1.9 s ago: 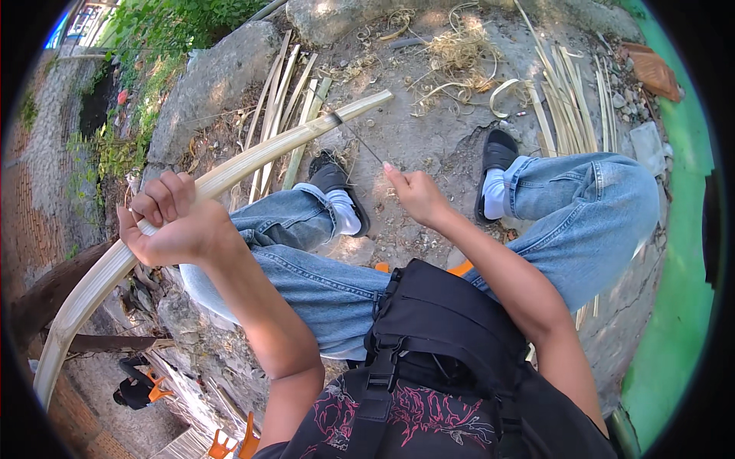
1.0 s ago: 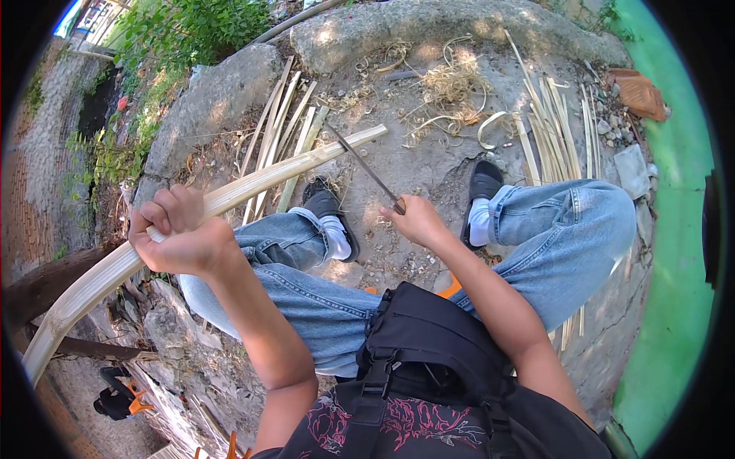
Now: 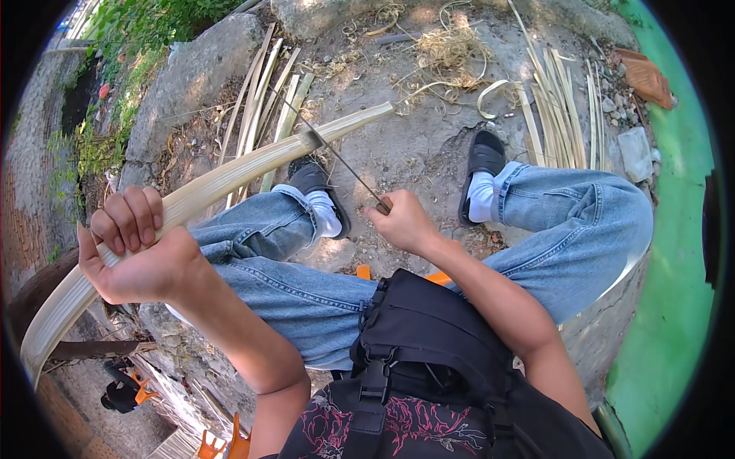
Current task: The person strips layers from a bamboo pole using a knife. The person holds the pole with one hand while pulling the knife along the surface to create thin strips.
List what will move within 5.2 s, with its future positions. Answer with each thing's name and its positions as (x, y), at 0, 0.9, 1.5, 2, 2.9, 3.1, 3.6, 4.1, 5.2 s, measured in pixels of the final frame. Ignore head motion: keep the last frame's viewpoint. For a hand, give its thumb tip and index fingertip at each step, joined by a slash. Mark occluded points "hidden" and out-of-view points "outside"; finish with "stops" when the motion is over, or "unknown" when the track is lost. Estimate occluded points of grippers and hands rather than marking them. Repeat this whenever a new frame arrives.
long pale bamboo strip: (207, 189) (223, 187) (218, 194) (212, 192) (224, 185) (222, 190) (246, 175) (244, 195) (246, 194)
long thin knife: (339, 157) (379, 141) (391, 138) (354, 138) (403, 127) (379, 122) (423, 124) (375, 124) (425, 128)
left hand: (83, 225)/(115, 247) (81, 252)/(127, 262) (84, 260)/(130, 266) (77, 246)/(122, 260) (99, 250)/(132, 259) (98, 276)/(128, 276) (110, 263)/(136, 269) (126, 312)/(141, 296) (158, 330)/(154, 296)
right hand: (376, 207)/(388, 216) (389, 190)/(399, 201) (403, 186)/(411, 192) (392, 189)/(401, 190) (428, 173)/(436, 173) (417, 174)/(424, 172) (444, 158)/(447, 154) (429, 160)/(434, 156) (456, 165)/(459, 162)

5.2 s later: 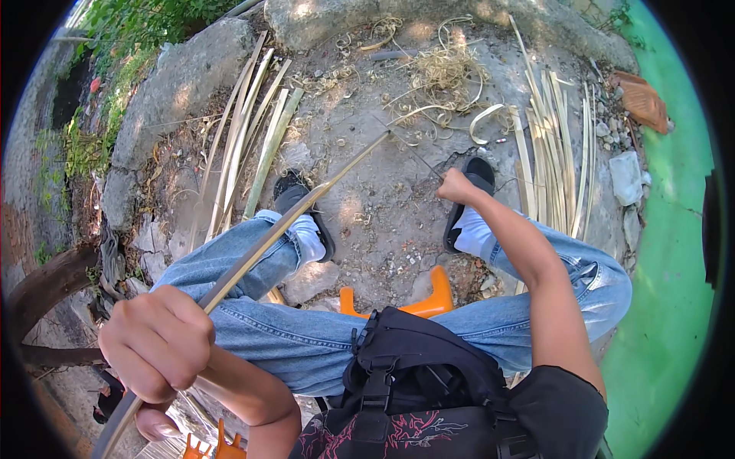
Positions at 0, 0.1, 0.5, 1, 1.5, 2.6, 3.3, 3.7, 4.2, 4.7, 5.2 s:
long pale bamboo strip: (230, 280) (214, 285) (196, 285) (176, 286) (180, 277) (186, 263) (186, 252) (187, 249) (187, 243) stops
long thin knife: (411, 150) (407, 153) (367, 151) (300, 185) (357, 179) (360, 164) (368, 162) (371, 162) (345, 164) (370, 163) (345, 164)
left hand: (179, 425)/(159, 376) (152, 414)/(147, 369) (118, 371)/(139, 348) (84, 329)/(127, 339) (84, 302)/(125, 323) (81, 301)/(119, 322) (80, 289)/(111, 313) (83, 287)/(109, 310) (77, 285)/(104, 308) (82, 279)/(104, 302) (83, 271)/(104, 295)
right hand: (440, 189)/(444, 186) (433, 189)/(438, 186) (399, 201)/(412, 200) (355, 262)/(370, 262) (371, 234)/(385, 237) (382, 218)/(387, 219) (393, 215)/(397, 215) (387, 216)/(393, 216) (375, 219)/(385, 221) (385, 217)/(393, 218) (382, 218)/(382, 216)

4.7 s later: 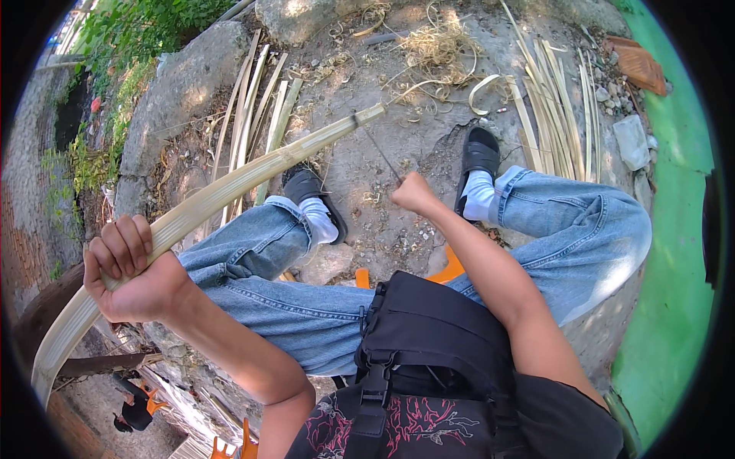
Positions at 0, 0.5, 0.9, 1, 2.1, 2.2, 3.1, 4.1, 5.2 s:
long thin knife: (373, 141) (349, 144) (352, 146) (305, 164) (375, 146) (386, 144) (363, 143) (344, 142) (356, 146)
right hand: (393, 192)/(401, 193) (390, 194)/(390, 193) (384, 200)/(386, 200) (368, 207)/(369, 206) (396, 196)/(405, 194) (401, 196)/(411, 195) (391, 189)/(395, 189) (383, 192)/(389, 191) (389, 192)/(391, 192)

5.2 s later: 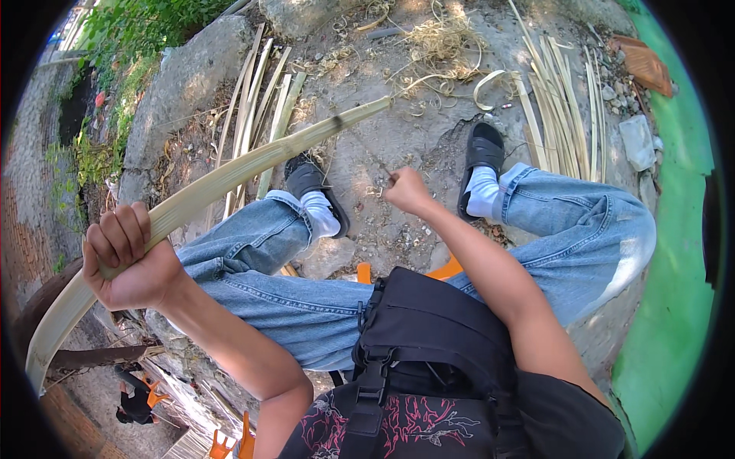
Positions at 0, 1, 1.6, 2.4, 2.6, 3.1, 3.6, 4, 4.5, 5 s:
long pale bamboo strip: (197, 194) (195, 198) (195, 195) (200, 198) (197, 198) (190, 199) (182, 216) (186, 213) (187, 196) (188, 203)
long thin knife: (359, 141) (379, 143) (379, 140) (336, 148) (387, 140) (401, 141) (376, 131) (403, 129) (394, 117) (341, 121)
right hand: (391, 187)/(394, 187) (391, 190)/(392, 187) (391, 190)/(396, 190) (379, 192)/(379, 190) (397, 190)/(405, 192) (409, 184)/(415, 189) (392, 172)/(402, 171) (421, 174)/(424, 173) (412, 156)/(416, 157) (385, 166)/(388, 164)

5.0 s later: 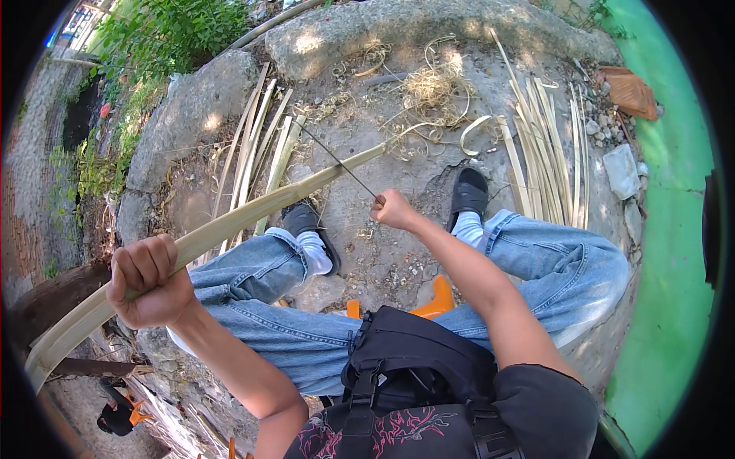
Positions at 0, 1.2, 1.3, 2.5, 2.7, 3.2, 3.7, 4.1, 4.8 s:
long thin knife: (341, 164) (390, 172) (384, 171) (379, 170) (312, 168) (362, 172) (325, 176) (364, 165) (354, 163)
left hand: (113, 272)/(135, 287) (118, 254)/(138, 282) (114, 256)/(135, 283) (112, 261)/(135, 290) (100, 274)/(127, 301) (100, 270)/(128, 298) (99, 279)/(128, 309) (99, 281)/(129, 312) (99, 268)/(127, 294)
right hand: (379, 209)/(382, 207) (399, 204)/(403, 207) (393, 208)/(398, 212) (391, 208)/(397, 210) (357, 212)/(364, 211) (385, 213)/(392, 215) (376, 212)/(385, 209) (392, 205)/(397, 204) (383, 204)/(391, 204)

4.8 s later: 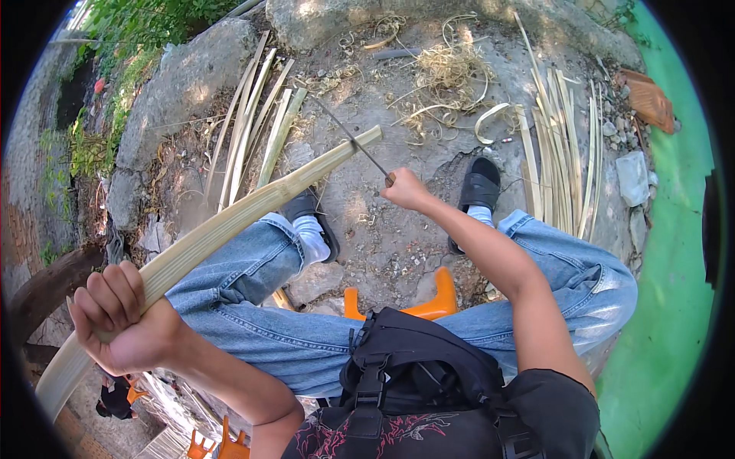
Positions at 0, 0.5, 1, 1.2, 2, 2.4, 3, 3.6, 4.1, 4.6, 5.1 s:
long pale bamboo strip: (195, 247) (172, 256) (174, 263) (184, 254) (180, 262) (186, 256) (183, 261) (179, 266) (181, 260) (170, 268) (178, 257)
long thin knife: (355, 142) (382, 159) (330, 171) (400, 165) (362, 168) (390, 159) (395, 158) (373, 156) (398, 161) (366, 161) (401, 161)
left hand: (69, 307)/(103, 327) (79, 367)/(98, 312) (82, 378)/(98, 323) (81, 366)/(101, 312) (75, 377)/(95, 326) (67, 341)/(98, 323) unknown
right hand: (385, 189)/(393, 189) (388, 192)/(397, 197) (382, 211)/(389, 208) (411, 197)/(419, 199) (407, 201)/(411, 198) (416, 194)/(421, 193) (413, 193)/(419, 192) (413, 195)/(416, 192) (417, 199)/(422, 197) (393, 211)/(403, 210) (418, 199)/(426, 200)

